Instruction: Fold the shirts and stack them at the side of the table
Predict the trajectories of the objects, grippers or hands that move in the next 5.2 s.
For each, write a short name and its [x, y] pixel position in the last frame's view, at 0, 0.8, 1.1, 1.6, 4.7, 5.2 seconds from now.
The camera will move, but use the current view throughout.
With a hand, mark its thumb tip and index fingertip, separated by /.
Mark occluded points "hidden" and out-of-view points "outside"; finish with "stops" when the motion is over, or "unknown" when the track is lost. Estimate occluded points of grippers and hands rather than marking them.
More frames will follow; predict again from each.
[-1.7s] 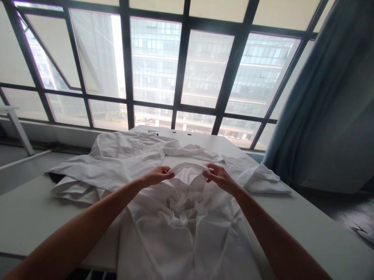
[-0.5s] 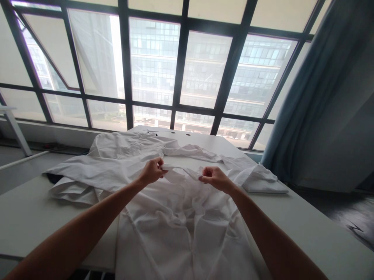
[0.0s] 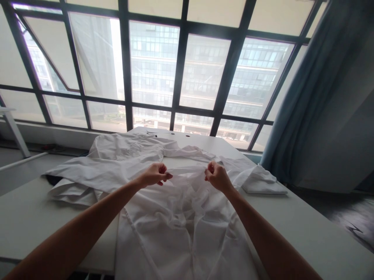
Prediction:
white long-sleeved shirt: [183, 219] [182, 218] [178, 218] [177, 220] [136, 148] [109, 157]
white long-sleeved shirt: [266, 186] [266, 186] [266, 186] [266, 186] [266, 186] [243, 167]
left hand: [174, 178]/[165, 175] [168, 170]/[171, 169] [173, 177]/[172, 174] [163, 167]/[162, 168] [141, 175]/[139, 164] [141, 175]/[138, 164]
right hand: [204, 171]/[207, 171] [198, 169]/[199, 166] [196, 171]/[199, 171] [199, 174]/[198, 171] [223, 166]/[223, 164] [246, 159]/[243, 165]

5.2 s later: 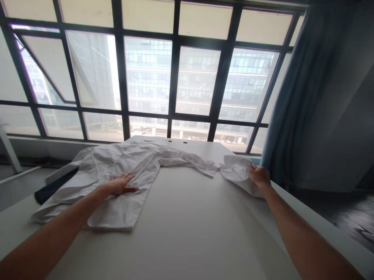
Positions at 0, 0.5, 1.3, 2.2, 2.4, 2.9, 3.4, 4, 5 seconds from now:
white long-sleeved shirt: [243, 175] [179, 229] [171, 235] [173, 236] [172, 240] [174, 244] [175, 237] [177, 246] [177, 248]
left hand: [136, 189]/[134, 176] [166, 203]/[168, 192] [151, 215]/[161, 211] unknown

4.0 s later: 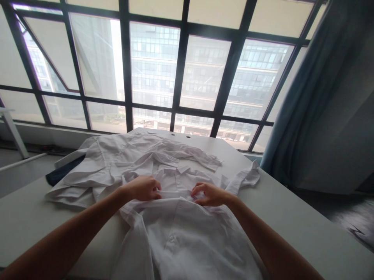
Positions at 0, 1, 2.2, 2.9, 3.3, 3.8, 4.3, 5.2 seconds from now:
white long-sleeved shirt: [181, 229] [180, 232] [183, 238] [182, 238] [183, 237] [182, 236] [181, 223] [179, 230]
left hand: [159, 198]/[159, 194] [176, 193]/[178, 195] [182, 202]/[184, 205] [170, 191]/[167, 184] [167, 187]/[166, 184] [167, 185]/[157, 188] [170, 179]/[165, 182] [172, 187]/[172, 186]
right hand: [195, 203]/[191, 198] [188, 186]/[183, 179] [187, 178]/[189, 186] [197, 195]/[194, 194] [193, 188]/[199, 188] [193, 177]/[198, 188] [198, 169]/[190, 167] [183, 201]/[177, 190]

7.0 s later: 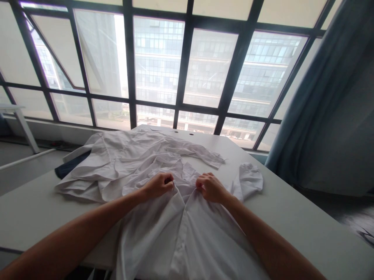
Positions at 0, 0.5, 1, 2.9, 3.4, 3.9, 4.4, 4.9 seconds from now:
white long-sleeved shirt: [183, 227] [181, 230] [182, 226] [128, 189] [131, 147] [123, 162] [117, 161] [113, 161]
left hand: [171, 184]/[172, 185] [185, 209]/[187, 207] [180, 198]/[180, 201] unknown
right hand: [200, 188]/[197, 190] [189, 214]/[187, 210] [186, 196]/[183, 199] [221, 195]/[223, 194] [186, 136]/[189, 124] [200, 151]/[202, 150] [207, 164]/[208, 165] [209, 176]/[209, 174]

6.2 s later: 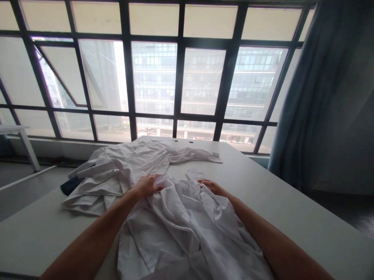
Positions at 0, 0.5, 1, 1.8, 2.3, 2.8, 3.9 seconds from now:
white long-sleeved shirt: [184, 226] [188, 221] [188, 225] [193, 205] [193, 196] [189, 184] [199, 220]
left hand: [161, 188]/[161, 177] [151, 170]/[150, 170] [166, 186]/[167, 181] [162, 200]/[161, 181] [163, 196]/[161, 193] [167, 194]/[166, 195] [171, 243]/[184, 211]
right hand: [200, 191]/[197, 188] [261, 174]/[266, 169] [210, 197]/[214, 192] [214, 191]/[213, 183] [215, 208]/[214, 204] [209, 192]/[211, 193] [225, 211]/[225, 205]

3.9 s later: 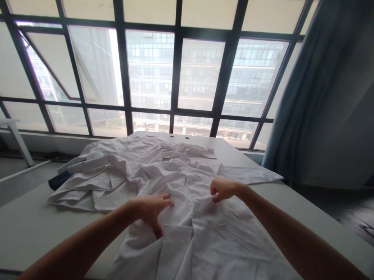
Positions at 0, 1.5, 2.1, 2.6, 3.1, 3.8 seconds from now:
white long-sleeved shirt: [187, 214] [178, 192] [188, 185] [187, 178] [188, 192] [189, 216]
left hand: [157, 235]/[173, 204] [158, 171]/[155, 175] [161, 207]/[164, 206] [139, 161]/[138, 161] [101, 158]/[108, 174] [171, 222]/[176, 212]
right hand: [212, 205]/[213, 199] [218, 227]/[202, 201] [231, 172]/[228, 170] [233, 167]/[231, 172] unknown

